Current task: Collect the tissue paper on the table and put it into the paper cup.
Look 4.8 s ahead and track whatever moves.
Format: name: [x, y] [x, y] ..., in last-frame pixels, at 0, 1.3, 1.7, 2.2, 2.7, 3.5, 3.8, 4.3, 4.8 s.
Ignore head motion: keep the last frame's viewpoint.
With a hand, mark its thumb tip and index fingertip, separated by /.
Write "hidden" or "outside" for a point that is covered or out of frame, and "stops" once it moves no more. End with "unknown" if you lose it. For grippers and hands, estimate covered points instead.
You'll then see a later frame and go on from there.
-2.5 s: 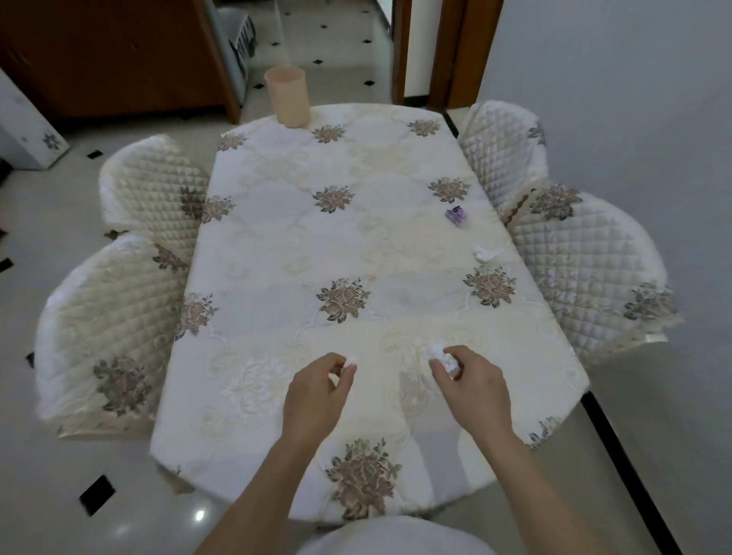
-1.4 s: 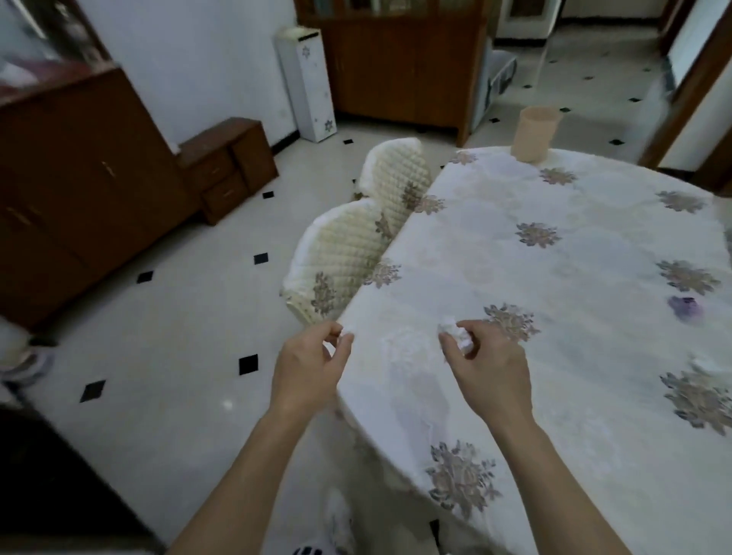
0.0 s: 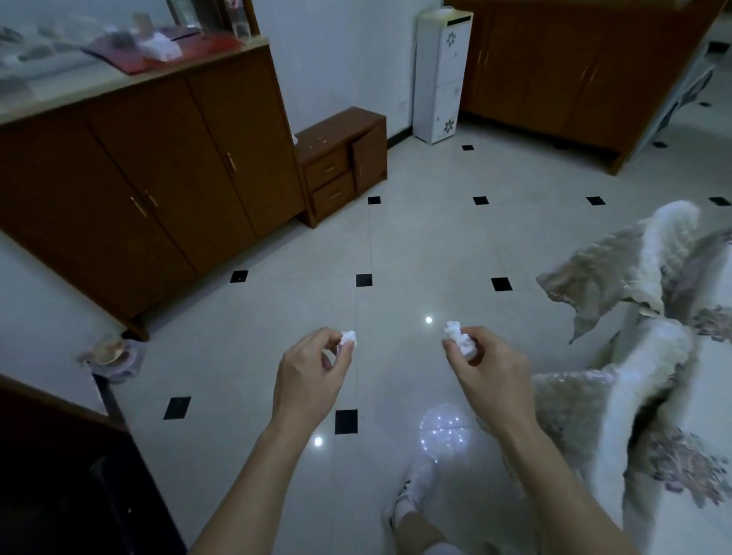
small crumpled white tissue: [348, 339] [458, 115] [496, 98] [579, 80] [665, 78] outside outside outside outside
crumpled white tissue: [460, 338] [518, 128] [544, 113] [622, 102] [706, 102] outside outside outside outside
left hand: [351, 341]/[346, 355] [459, 114]/[454, 124] [497, 98]/[490, 105] [581, 81]/[573, 86] [667, 78]/[657, 84] outside outside outside outside
right hand: [450, 343]/[457, 353] [513, 128]/[515, 136] [541, 111]/[542, 122] [620, 97]/[617, 111] [705, 97]/[699, 111] outside outside outside outside

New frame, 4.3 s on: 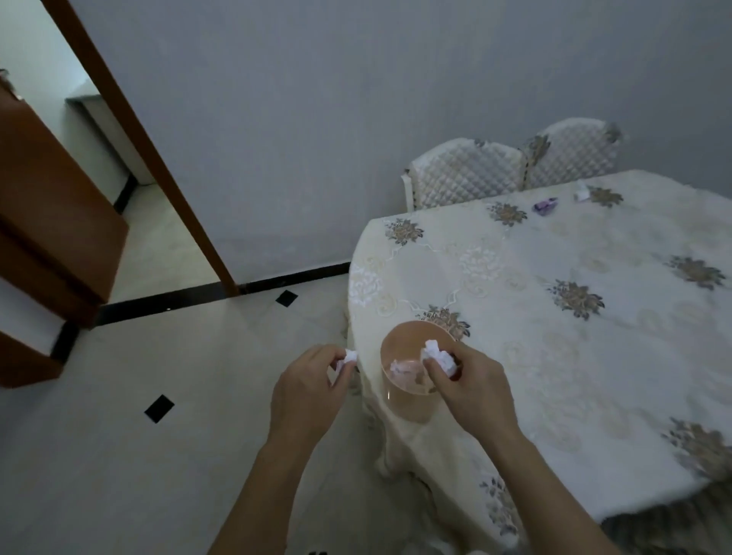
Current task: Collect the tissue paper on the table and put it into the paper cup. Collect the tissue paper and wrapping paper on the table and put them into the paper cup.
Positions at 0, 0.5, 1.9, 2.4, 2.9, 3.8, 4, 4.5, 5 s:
small crumpled white tissue: [349, 358] [402, 320] hidden hidden hidden hidden hidden hidden hidden
crumpled white tissue: [438, 357] [459, 325] hidden hidden hidden hidden hidden hidden hidden
left hand: [350, 362]/[345, 364] [403, 324]/[398, 324] [287, 316]/[271, 296] [195, 339]/[177, 325] [145, 255]/[133, 244] [235, 149]/[236, 148] [266, 132]/[267, 130] [337, 111]/[341, 111] [397, 88]/[405, 90]
right hand: [430, 358]/[447, 381] [452, 330]/[458, 318] [350, 307]/[350, 280] [267, 311]/[265, 287] [206, 239]/[210, 223] [271, 158]/[277, 150] [300, 141]/[306, 134] [362, 130]/[370, 124] [414, 107]/[424, 103]

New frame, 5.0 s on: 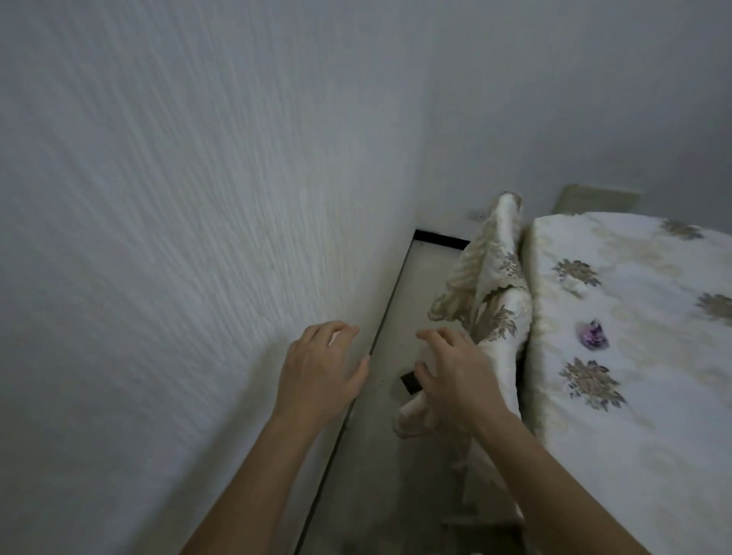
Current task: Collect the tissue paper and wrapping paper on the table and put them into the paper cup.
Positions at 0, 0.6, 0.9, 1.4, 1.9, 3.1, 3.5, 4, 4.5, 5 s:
crumpled white tissue: [573, 287] [573, 287] [573, 287] hidden hidden [580, 295] [588, 289] [645, 250] [698, 214] [691, 262]
purple wrapping paper: [592, 335] [592, 335] [592, 335] [592, 335] [592, 335] [593, 334] [605, 333] [681, 291] outside [683, 300]
left hand: [365, 358]/[354, 336] [419, 255]/[412, 247] [449, 208]/[443, 204] [529, 201]/[531, 198] [601, 230]/[608, 238] [570, 292]/[585, 290] [590, 286]/[589, 286] [650, 248]/[643, 252] [704, 213]/[693, 217] [691, 259]/[680, 263]
right hand: [420, 365]/[420, 339] [448, 282]/[454, 271] [471, 230]/[476, 227] [544, 241]/[554, 235] [615, 276]/[636, 277] [585, 333]/[591, 339] [598, 330]/[590, 334] [672, 285]/[669, 294] [725, 245]/[712, 254] [669, 292]/[663, 301]

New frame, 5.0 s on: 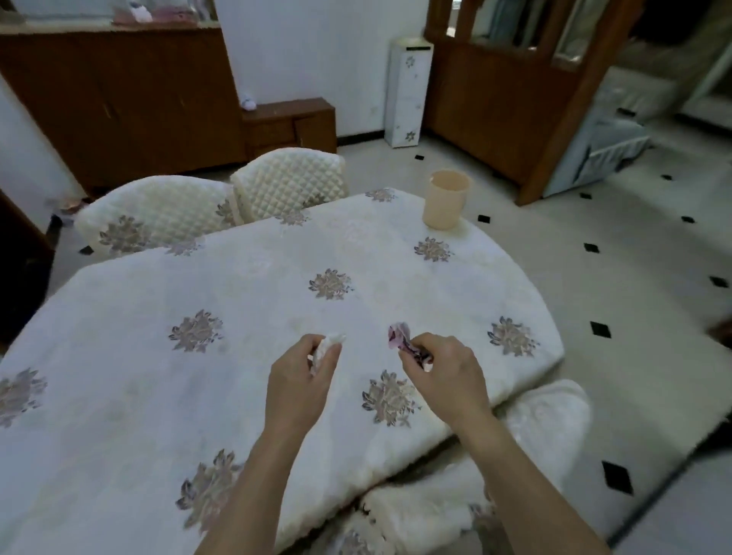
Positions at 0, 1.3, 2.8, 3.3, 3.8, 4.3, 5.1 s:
crumpled white tissue: [326, 348] [691, 309] [615, 175] [572, 130] [526, 124] [463, 111] [450, 127]
purple wrapping paper: [406, 342] outside [646, 187] [594, 136] [532, 128] [468, 112] [415, 130]
left hand: [337, 347]/[333, 357] [705, 308]/[686, 314] [622, 172]/[612, 182] [576, 127]/[572, 135] [529, 121]/[526, 129] [465, 109]/[465, 116] [447, 121]/[448, 132]
right hand: [404, 354]/[408, 358] outside [647, 188]/[653, 193] [598, 136]/[602, 141] [537, 127]/[544, 130] [473, 112]/[479, 114] [422, 128]/[419, 130]

